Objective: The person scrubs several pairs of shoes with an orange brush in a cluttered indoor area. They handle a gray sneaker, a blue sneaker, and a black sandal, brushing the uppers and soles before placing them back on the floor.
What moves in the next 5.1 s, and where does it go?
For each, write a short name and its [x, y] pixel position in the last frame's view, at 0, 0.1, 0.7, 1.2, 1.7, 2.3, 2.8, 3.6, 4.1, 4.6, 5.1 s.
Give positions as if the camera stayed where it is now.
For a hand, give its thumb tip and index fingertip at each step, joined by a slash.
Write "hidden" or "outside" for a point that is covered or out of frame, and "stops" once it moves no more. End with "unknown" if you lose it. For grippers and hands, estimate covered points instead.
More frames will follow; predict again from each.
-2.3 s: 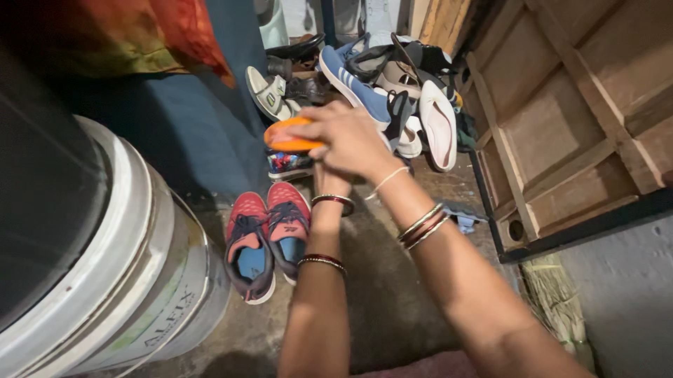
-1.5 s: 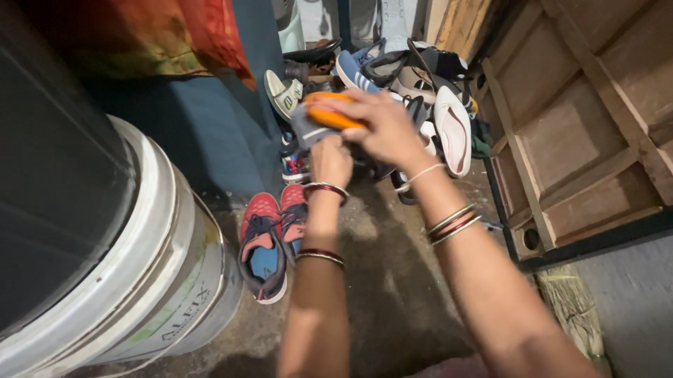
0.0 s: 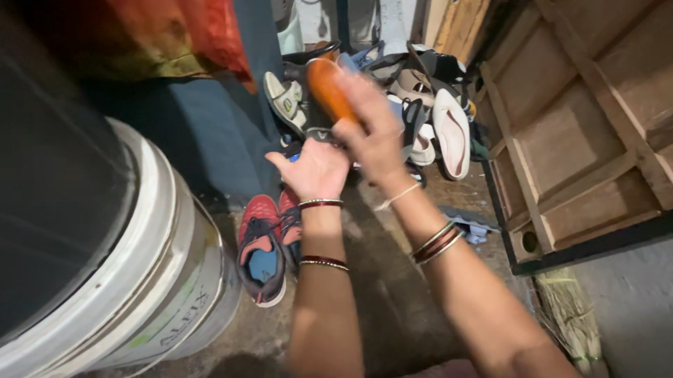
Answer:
orange shoe brush: [331, 92] [385, 52] [355, 121] [348, 172] [340, 135] [394, 108] [430, 99] [384, 114] [386, 118] [327, 145] [319, 149]
gray slip-on sneaker: [319, 110] [340, 104] [325, 131] [311, 109] [329, 119] [335, 124] [340, 126] [333, 136] [322, 134] [339, 128] [335, 123]
left hand: [256, 150]/[319, 104] [275, 155]/[338, 115] [265, 169]/[325, 135] [243, 137]/[310, 111] [283, 122]/[341, 124] [293, 116]/[345, 130] [275, 126]/[343, 123] [271, 138]/[328, 134] [263, 138]/[320, 130] [286, 133]/[327, 121] [267, 129]/[314, 121]
right hand: [334, 126]/[344, 79] [362, 91]/[389, 39] [354, 142]/[372, 104] [344, 195]/[348, 163] [348, 148]/[357, 114] [374, 135]/[391, 104] [420, 109]/[436, 95] [406, 109]/[374, 112] [399, 114]/[384, 112] [329, 166]/[334, 131] [327, 165]/[328, 131]

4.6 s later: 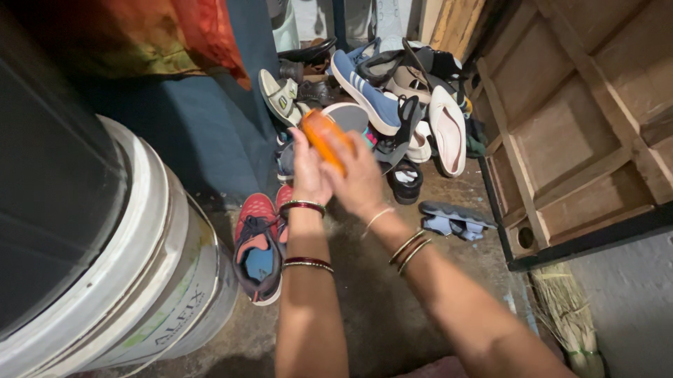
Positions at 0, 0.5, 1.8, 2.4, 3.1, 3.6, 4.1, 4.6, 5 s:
orange shoe brush: [327, 143] [318, 147] [336, 116] [381, 86] [356, 109] [373, 110] [375, 132] [379, 128] [316, 144]
gray slip-on sneaker: [339, 126] [336, 121] [323, 127] [333, 112] [323, 132] [337, 142] [320, 145] [321, 149] [324, 123]
left hand: [285, 130]/[327, 119] [267, 127]/[313, 118] [254, 131]/[325, 114] [260, 131]/[328, 115] [270, 127]/[325, 133] [352, 157]/[337, 160] [331, 160]/[323, 158] [324, 149]/[321, 147] [260, 135]/[312, 121]
right hand: [329, 164]/[334, 129] [326, 163]/[327, 129] [344, 137]/[352, 104] [362, 124]/[374, 91] [352, 138]/[355, 104] [371, 132]/[368, 101] [377, 143]/[373, 117] [381, 143]/[381, 115] [320, 163]/[322, 128]

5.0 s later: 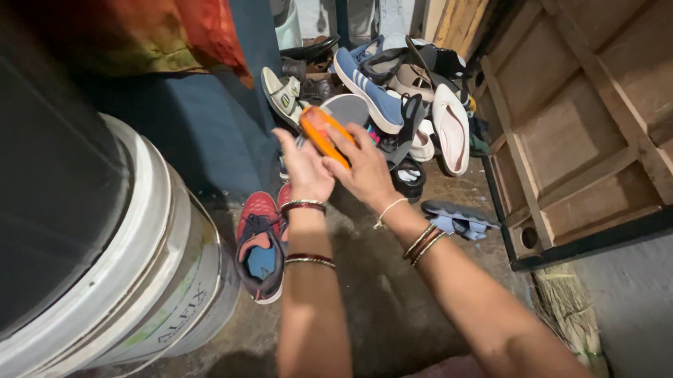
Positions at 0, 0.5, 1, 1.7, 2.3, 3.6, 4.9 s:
orange shoe brush: [327, 139] [346, 166] [413, 161] [396, 168] [388, 169] [305, 150] [374, 148]
gray slip-on sneaker: [336, 118] [311, 126] [344, 174] [337, 207] [352, 224] stops
blue sneaker with white stripes: [368, 90] [368, 90] [368, 90] [368, 90] [368, 90] [353, 135] [335, 164]
left hand: [272, 129]/[323, 115] [265, 143]/[302, 125] [330, 178]/[333, 174] [352, 182]/[349, 188] [347, 168]/[318, 159] [299, 148]/[316, 151] [343, 184]/[333, 188]
right hand: [331, 158]/[334, 122] [345, 189]/[353, 153] [410, 168]/[423, 165] [396, 172]/[397, 177] [389, 172]/[385, 178] [310, 172]/[311, 157] [368, 146]/[368, 156]

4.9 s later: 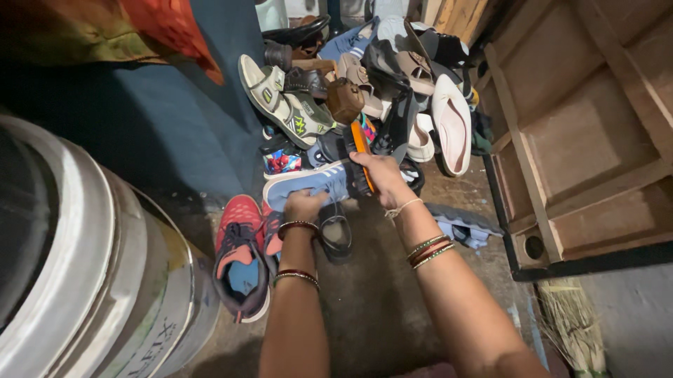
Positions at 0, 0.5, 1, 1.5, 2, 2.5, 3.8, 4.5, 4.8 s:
orange shoe brush: [360, 155] [362, 141] [360, 136] [359, 135] [360, 139] [360, 142] [340, 175] [369, 135] [432, 85]
blue sneaker with white stripes: [313, 187] [317, 195] [317, 193] [317, 194] [315, 195] [314, 191] [321, 148] [334, 167] [341, 161]
left hand: [326, 192]/[315, 195] [334, 191]/[325, 198] [329, 199]/[322, 196] [319, 216]/[307, 214] [326, 205]/[317, 201] [330, 188]/[321, 193] [234, 149]/[320, 124] [254, 154]/[343, 134] [283, 152]/[350, 142]
right hand: [353, 154]/[353, 163] [353, 143]/[357, 155] [350, 141]/[354, 154] [350, 146]/[356, 157] [352, 150]/[359, 163] [353, 151]/[360, 165] [344, 207]/[338, 150] [374, 181]/[372, 142] [434, 113]/[455, 69]

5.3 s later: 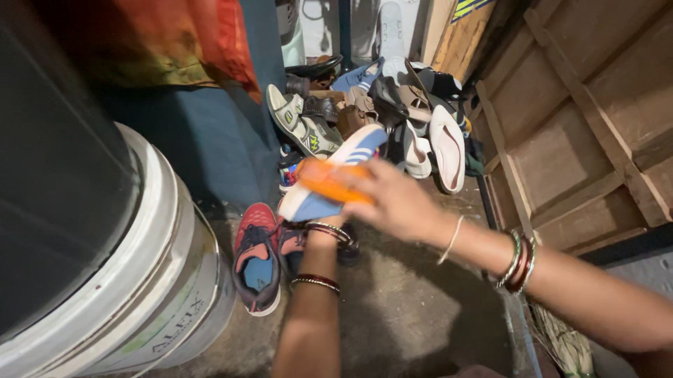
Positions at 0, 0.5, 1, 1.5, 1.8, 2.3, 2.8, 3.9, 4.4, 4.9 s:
orange shoe brush: [334, 182] [449, 103] [327, 189] [325, 219] [390, 87] [429, 87] [412, 100] [421, 2] [444, 13] [476, 10]
blue sneaker with white stripes: [334, 173] [329, 161] [338, 151] [314, 149] [354, 152] [373, 159] [366, 165] [349, 87] [362, 78] [382, 88]
left hand: [357, 186]/[353, 167] [362, 154]/[370, 151] [262, 159]/[321, 136] [244, 163]/[316, 139] [281, 154]/[339, 127] [328, 143]/[374, 130] [320, 146]/[366, 133] [337, 16]/[402, 21] [338, 23]/[406, 19] [404, 69]/[431, 63]
right hand: [353, 205]/[342, 169] [448, 116]/[462, 87] [345, 218]/[338, 170] [337, 245]/[334, 199] [390, 127]/[405, 76] [412, 121]/[430, 73] [404, 133]/[416, 90] [413, 9]/outside [432, 19]/outside [460, 21]/outside

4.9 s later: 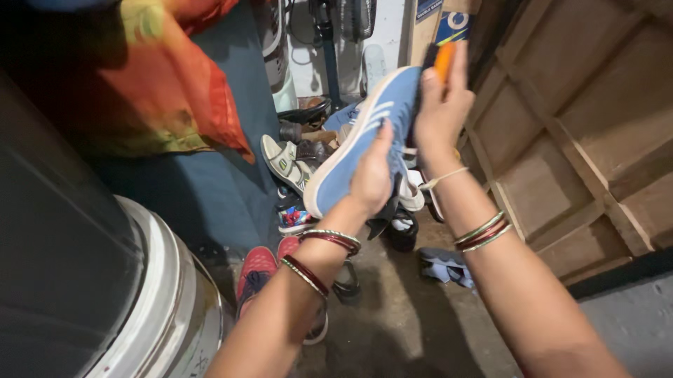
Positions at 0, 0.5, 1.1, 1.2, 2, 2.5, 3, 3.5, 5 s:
orange shoe brush: [441, 68] [350, 122] [426, 112] [394, 124] [388, 129] [433, 115] [354, 141] [395, 137] [282, 215]
blue sneaker with white stripes: [365, 140] [316, 138] [360, 137] [344, 129] [341, 138] [373, 145] [318, 161] [347, 168] [335, 195]
left hand: [382, 123]/[407, 114] [284, 105]/[327, 91] [304, 114]/[365, 102] [282, 110]/[341, 93] [289, 123]/[342, 106] [365, 134]/[390, 118] [323, 137]/[345, 128] [359, 152]/[378, 146] [342, 209]/[339, 183]
right hand: [428, 79]/[461, 46] [344, 128]/[362, 98] [430, 97]/[443, 83] [390, 111]/[402, 94] [389, 120]/[401, 106] [441, 89]/[447, 80] [352, 142]/[367, 123] [398, 129]/[415, 113] [291, 239]/[266, 211]

